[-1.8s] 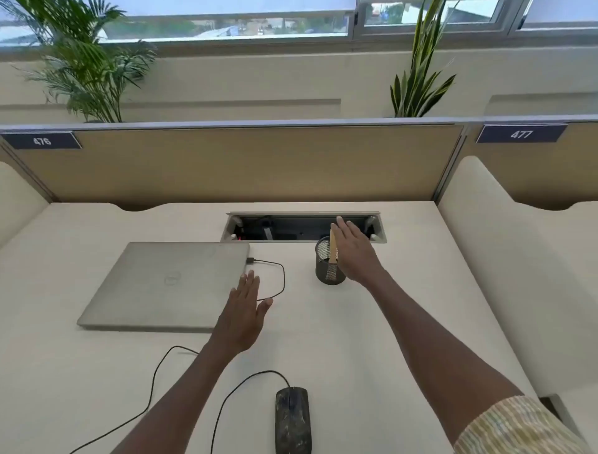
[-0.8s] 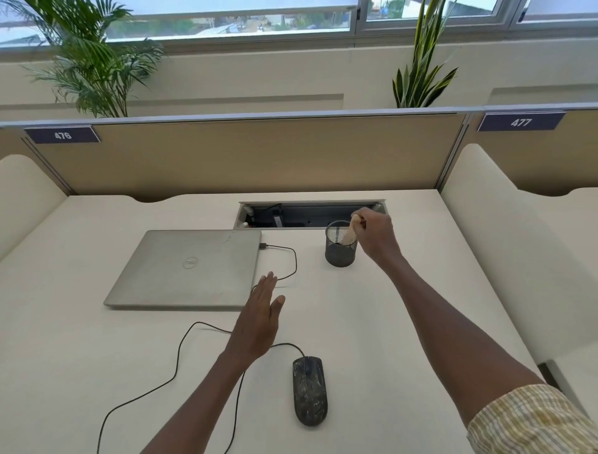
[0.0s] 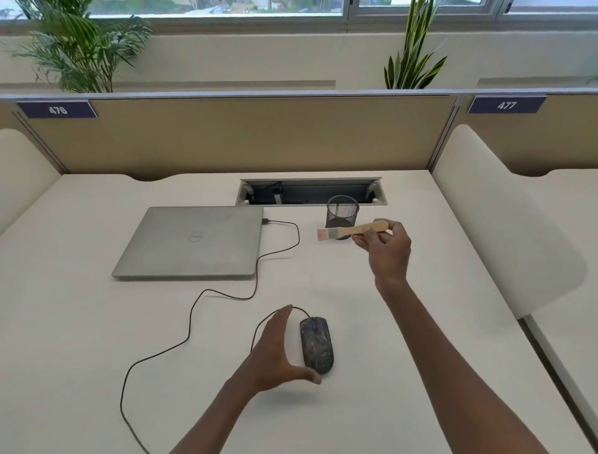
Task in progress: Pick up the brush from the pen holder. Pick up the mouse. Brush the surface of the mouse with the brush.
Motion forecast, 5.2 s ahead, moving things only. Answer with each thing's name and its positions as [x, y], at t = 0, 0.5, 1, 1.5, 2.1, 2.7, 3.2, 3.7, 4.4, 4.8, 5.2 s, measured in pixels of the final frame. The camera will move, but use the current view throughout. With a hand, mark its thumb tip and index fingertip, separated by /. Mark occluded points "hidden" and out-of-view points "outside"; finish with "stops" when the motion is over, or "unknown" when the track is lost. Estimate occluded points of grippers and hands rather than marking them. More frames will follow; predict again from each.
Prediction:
small wooden-handled brush: [353, 230] [374, 252] [382, 267] [378, 266] [344, 296] [368, 329] [414, 429] outside outside outside outside
black wired computer mouse: [317, 344] [317, 344] [316, 345] [314, 342] [297, 350] [307, 380] outside outside outside outside outside
left hand: [322, 380]/[290, 306] [328, 390]/[291, 314] [328, 382]/[300, 312] [327, 375]/[303, 321] [305, 394]/[289, 329] [322, 440]/[298, 352] outside/[322, 451] outside outside outside outside
right hand: [370, 230]/[374, 224] [391, 252]/[397, 248] [401, 265]/[406, 261] [397, 263]/[402, 258] [365, 293]/[371, 286] [393, 319]/[399, 312] [435, 407]/[442, 394] outside outside outside outside

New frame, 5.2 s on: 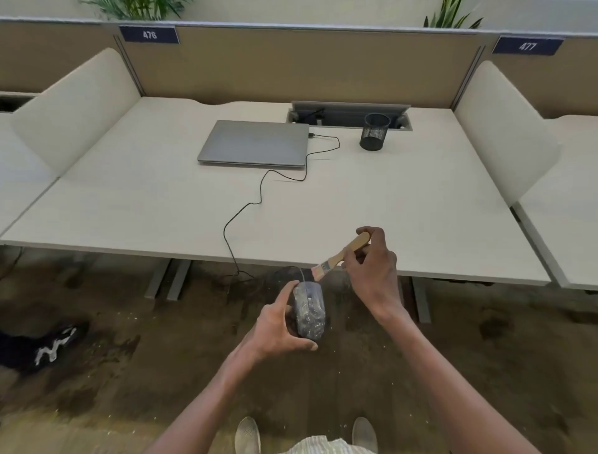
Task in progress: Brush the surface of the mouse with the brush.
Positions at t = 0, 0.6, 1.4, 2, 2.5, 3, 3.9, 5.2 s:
small wooden-handled brush: [341, 256] [339, 263] [341, 262] [333, 257] [329, 259] [327, 266] [332, 261] [327, 272]
black wired computer mouse: [309, 311] [310, 311] [306, 305] [305, 304] [305, 300] [305, 298] [303, 298] [306, 291]
left hand: [318, 345]/[298, 279] [318, 346]/[300, 280] [313, 338]/[295, 276] [312, 338]/[293, 275] [315, 333]/[293, 271] [316, 331]/[291, 268] [313, 331]/[289, 268] [317, 326]/[288, 263]
right hand: [349, 246]/[360, 230] [345, 253]/[356, 237] [348, 252]/[357, 236] [342, 248]/[351, 232] [337, 249]/[348, 232] [334, 257]/[344, 236] [340, 253]/[351, 236] [330, 267]/[345, 246]

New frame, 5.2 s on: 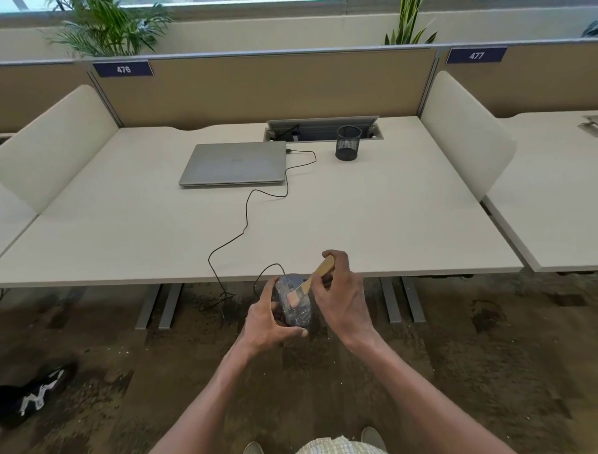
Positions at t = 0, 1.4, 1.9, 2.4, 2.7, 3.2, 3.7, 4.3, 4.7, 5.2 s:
small wooden-handled brush: [311, 280] [324, 269] [318, 276] [320, 277] [329, 272] [324, 278] [323, 284] [326, 297] [330, 292] [331, 283]
black wired computer mouse: [294, 301] [288, 293] [289, 292] [289, 286] [287, 285] [290, 285] [285, 285] stops
left hand: [308, 334]/[275, 276] [303, 325]/[273, 270] [306, 322]/[272, 268] [306, 318]/[273, 264] [305, 318]/[273, 263] [309, 315]/[275, 263] [304, 316]/[269, 265] [301, 318]/[266, 267] stops
right hand: [314, 274]/[325, 253] [331, 262]/[340, 245] [321, 273]/[333, 253] [324, 274]/[335, 254] [334, 267]/[346, 250] [328, 274]/[341, 257] [325, 283]/[338, 266] [330, 294]/[338, 282] [336, 291]/[345, 278] [341, 283]/[349, 272]

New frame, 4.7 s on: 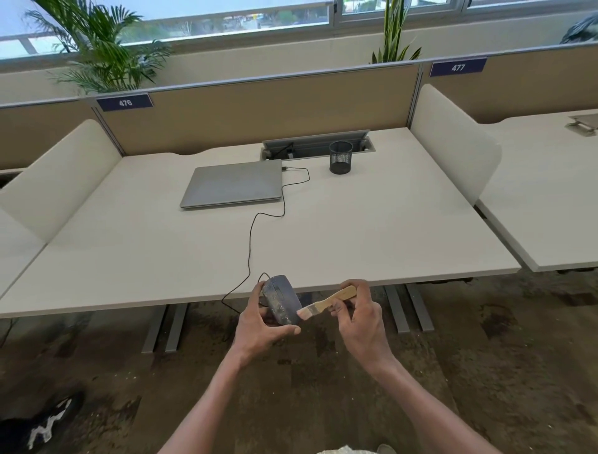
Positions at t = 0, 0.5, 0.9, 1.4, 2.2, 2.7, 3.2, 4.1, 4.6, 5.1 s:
small wooden-handled brush: [327, 302] [328, 294] [328, 300] [310, 282] [311, 263] [325, 285] [315, 253] [296, 274] [307, 280] [304, 263]
black wired computer mouse: [282, 301] [281, 301] [281, 296] [284, 294] [285, 291] [282, 288] [289, 292] stops
left hand: [301, 331]/[264, 281] [301, 332]/[266, 281] [299, 327]/[265, 277] [303, 327]/[271, 272] [301, 323]/[271, 269] [299, 319]/[269, 266] [304, 324]/[275, 267] [301, 325]/[273, 268] [301, 326]/[273, 270] [303, 323]/[277, 265]
right hand: [334, 301]/[341, 288] [338, 293]/[345, 281] [349, 296]/[341, 288] [327, 276]/[317, 270] [337, 259]/[323, 253] [349, 275]/[335, 275] [336, 256]/[323, 251] [311, 271]/[303, 267] [321, 272]/[312, 273] [319, 255]/[309, 255]

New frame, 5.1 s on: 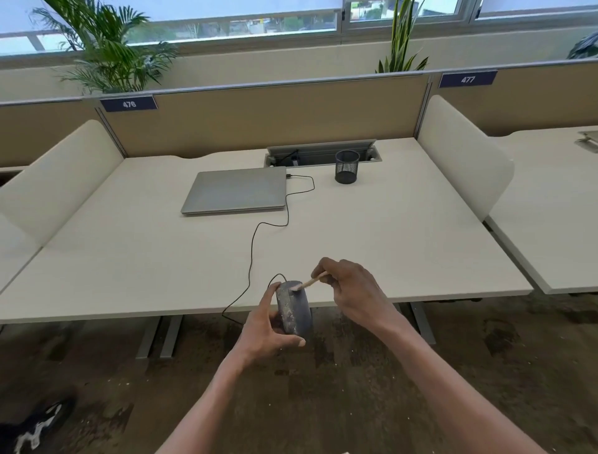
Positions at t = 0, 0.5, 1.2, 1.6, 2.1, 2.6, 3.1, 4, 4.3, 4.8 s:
small wooden-handled brush: [310, 282] [309, 293] [322, 319] [316, 301] [333, 298] [335, 288] [326, 312] [333, 295] [315, 290] [306, 280]
black wired computer mouse: [293, 309] [290, 304] [284, 301] [284, 301] [283, 303] [285, 307] [281, 306] [285, 303] [291, 312] [299, 321]
left hand: [307, 345]/[280, 281] [305, 338]/[275, 280] [300, 333]/[268, 279] [302, 333]/[267, 278] [303, 336]/[266, 279] [302, 342]/[269, 283] [298, 340]/[265, 281] [301, 339]/[270, 277] [305, 351]/[277, 283] [312, 361]/[284, 288]
right hand: [326, 274]/[315, 274] [328, 290]/[309, 288] [338, 313]/[321, 315] [339, 303]/[320, 297] [348, 297]/[344, 286] [354, 286]/[351, 277] [356, 314]/[334, 311] [341, 294]/[335, 288] [326, 282]/[319, 283] [307, 279]/[300, 281]

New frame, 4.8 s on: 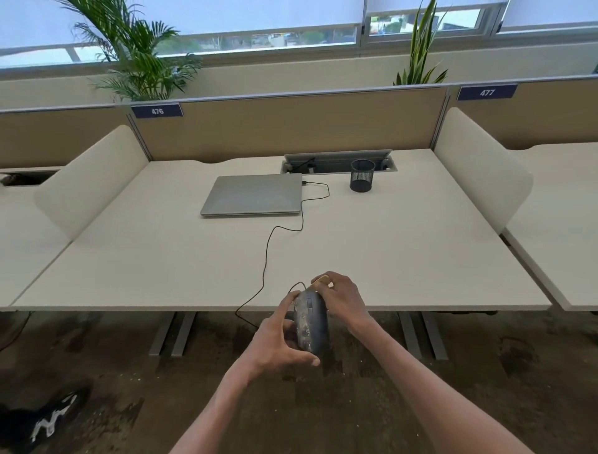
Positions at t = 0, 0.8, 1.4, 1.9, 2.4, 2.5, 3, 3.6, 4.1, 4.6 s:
small wooden-handled brush: [320, 283] [318, 277] [336, 291] [353, 303] [296, 327] [287, 333] [280, 326] [281, 332] [295, 319] [293, 316]
black wired computer mouse: [311, 322] [307, 310] [307, 315] [310, 334] [314, 346] [314, 352] [318, 356] [320, 358] [322, 359] [321, 354]
left hand: [323, 361]/[297, 289] [327, 343]/[286, 308] [318, 342]/[269, 312] [317, 361]/[274, 329] [326, 366]/[283, 325] [326, 370]/[285, 327] [322, 377]/[279, 325] [323, 379]/[274, 317] stops
right hand: [320, 281]/[313, 283] [332, 275]/[325, 273] [340, 289]/[333, 288] [364, 293]/[361, 294] [294, 317]/[290, 305] [283, 319]/[282, 313] [276, 315]/[283, 317] [277, 316]/[280, 316] [287, 300]/[295, 306] [290, 296]/[291, 296]

